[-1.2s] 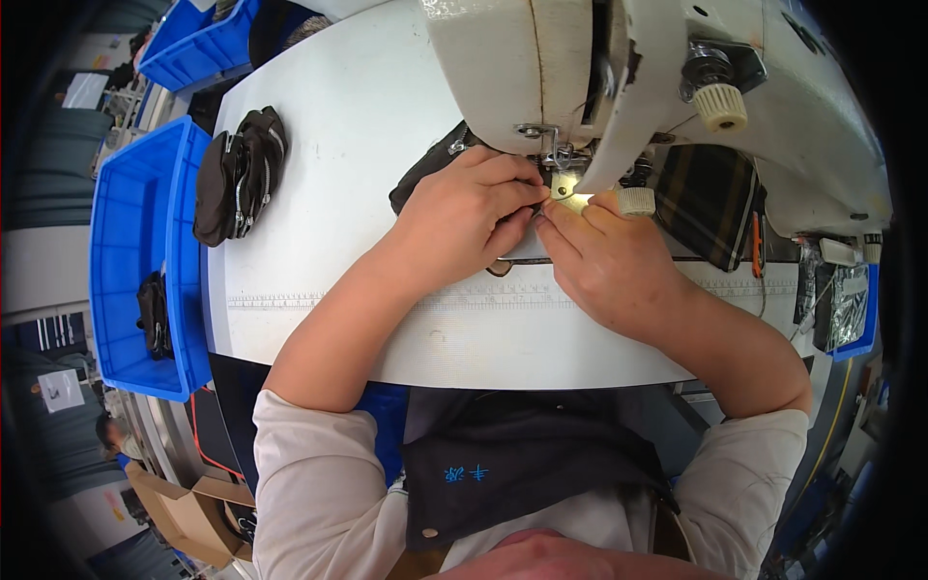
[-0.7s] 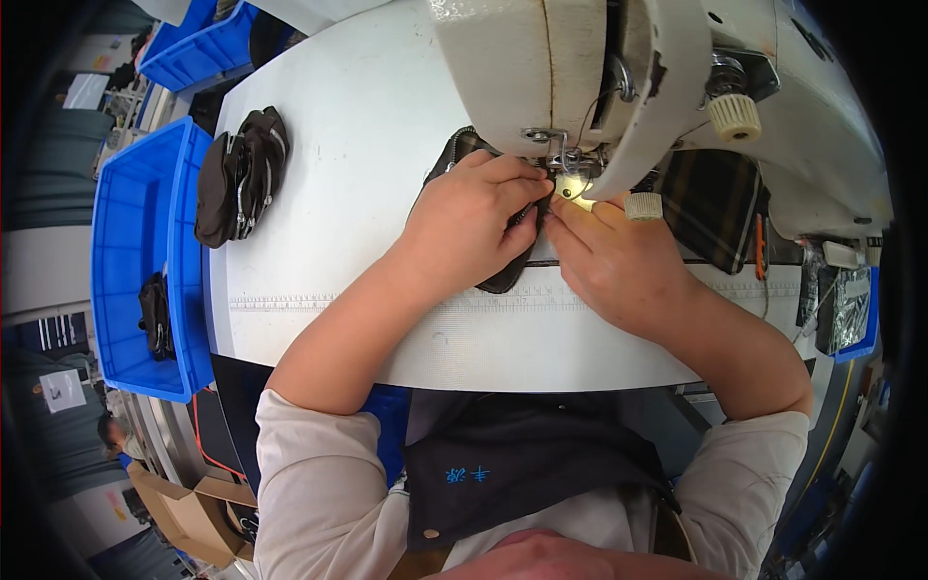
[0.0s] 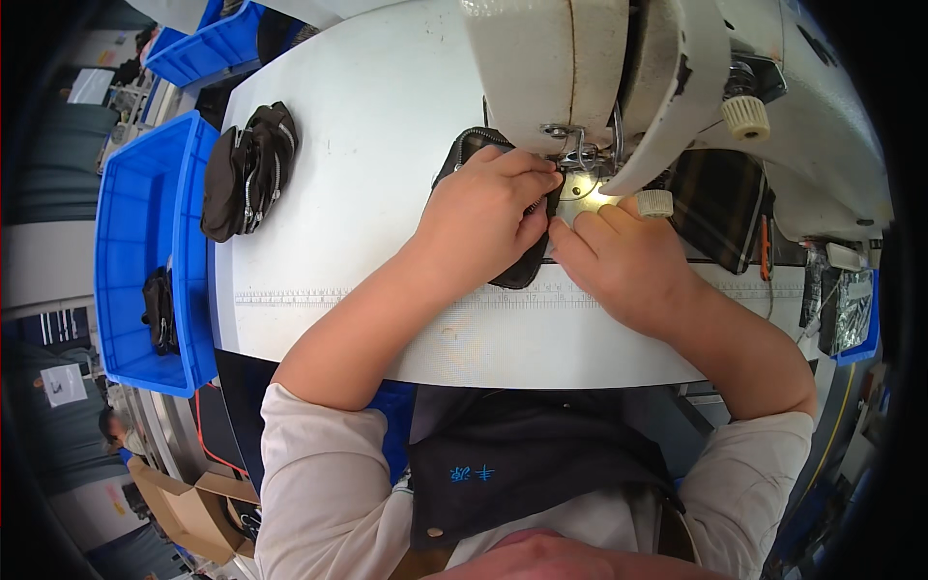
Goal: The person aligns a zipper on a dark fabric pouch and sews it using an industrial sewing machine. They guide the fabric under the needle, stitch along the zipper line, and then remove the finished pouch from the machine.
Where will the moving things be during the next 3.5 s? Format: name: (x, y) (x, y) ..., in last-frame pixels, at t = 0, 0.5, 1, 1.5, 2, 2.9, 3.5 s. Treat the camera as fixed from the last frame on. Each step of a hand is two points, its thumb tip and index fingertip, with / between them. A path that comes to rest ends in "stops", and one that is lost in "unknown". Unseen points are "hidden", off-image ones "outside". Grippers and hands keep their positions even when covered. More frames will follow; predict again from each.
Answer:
dark plaid zippered pouch: (500, 207) (504, 204) (511, 218) (512, 220) (508, 206) (520, 183) (516, 181)
left hand: (539, 206)/(551, 180) (528, 187)/(550, 175) (517, 218)/(548, 202) (523, 227)/(557, 199) (520, 216)/(556, 188) (512, 186)/(538, 161) (515, 169)/(518, 146)
right hand: (582, 257)/(570, 237) (565, 265)/(557, 252) (570, 276)/(576, 272) (581, 279)/(585, 274) (586, 262)/(574, 242) (590, 236)/(568, 200) (572, 223)/(555, 191)

